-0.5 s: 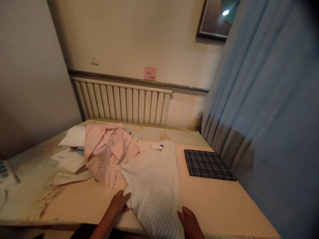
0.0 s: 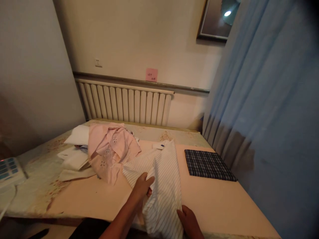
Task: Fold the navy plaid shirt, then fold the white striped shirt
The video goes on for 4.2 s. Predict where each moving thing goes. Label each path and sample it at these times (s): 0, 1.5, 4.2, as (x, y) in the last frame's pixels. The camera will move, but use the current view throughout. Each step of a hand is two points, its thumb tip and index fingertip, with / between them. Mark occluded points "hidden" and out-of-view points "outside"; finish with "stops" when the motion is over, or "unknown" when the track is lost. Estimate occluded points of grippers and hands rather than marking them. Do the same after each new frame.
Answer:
white striped shirt: (160, 185) (162, 185) (154, 169)
left hand: (156, 177)/(152, 181) (156, 218)/(154, 210) (143, 170)/(143, 167)
right hand: (178, 210)/(179, 215) (188, 207)/(184, 208) unknown

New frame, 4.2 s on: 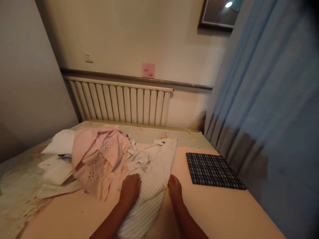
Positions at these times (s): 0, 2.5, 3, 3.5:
white striped shirt: (152, 179) (160, 205) stops
left hand: (139, 181)/(139, 176) (122, 232)/outside (111, 233)/outside (120, 238)/(112, 238)

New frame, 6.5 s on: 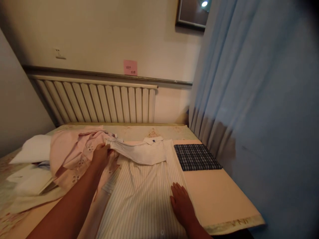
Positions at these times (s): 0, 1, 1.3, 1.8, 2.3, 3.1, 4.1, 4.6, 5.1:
white striped shirt: (147, 186) (144, 187) (145, 188) (144, 189) (144, 188) (137, 176) (138, 178) (136, 182) (138, 183)
right hand: (174, 197)/(171, 187) (176, 198)/(171, 187) (176, 198)/(171, 187) (176, 198)/(171, 188) (177, 199)/(171, 188) (130, 147)/(128, 148) (124, 144)/(124, 144) (112, 169)/(112, 170) (114, 182)/(113, 182)

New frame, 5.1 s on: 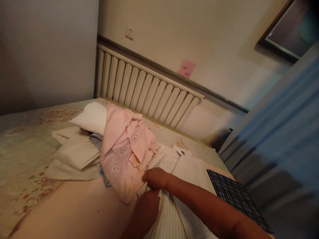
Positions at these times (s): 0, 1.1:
white striped shirt: (180, 202) (183, 212)
left hand: (157, 197)/(159, 198) (142, 188)/(146, 185)
right hand: (148, 185)/(147, 183) (261, 205)/(260, 209)

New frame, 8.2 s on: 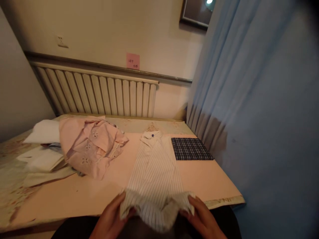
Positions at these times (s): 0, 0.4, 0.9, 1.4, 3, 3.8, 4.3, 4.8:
white striped shirt: (156, 176) (155, 165) (153, 166) (142, 172) (143, 166) (143, 162) stops
left hand: (128, 193)/(130, 190) (143, 187)/(144, 175) (126, 191)/(137, 182) (118, 206)/(132, 192) (126, 150)/(128, 147) (129, 139)/(129, 140) (126, 138)/(128, 139) (136, 139)/(137, 140)
right hand: (187, 200)/(181, 193) (170, 190)/(167, 178) (170, 193)/(160, 184) (165, 194)/(155, 189) (159, 177)/(155, 169) (162, 174)/(155, 168) stops

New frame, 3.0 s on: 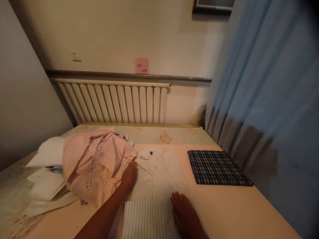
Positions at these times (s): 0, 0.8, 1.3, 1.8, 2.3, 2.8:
white striped shirt: (156, 193) (156, 184) (155, 184) (156, 185) (158, 186) (160, 191)
left hand: (135, 168)/(137, 164) (139, 152)/(139, 153) (137, 151)/(138, 151) (147, 154)/(148, 154) (151, 161)/(153, 156) (162, 177)/(161, 167)
right hand: (178, 211)/(171, 198) (180, 206)/(171, 196) (179, 204)/(172, 197) (181, 206)/(172, 196) stops

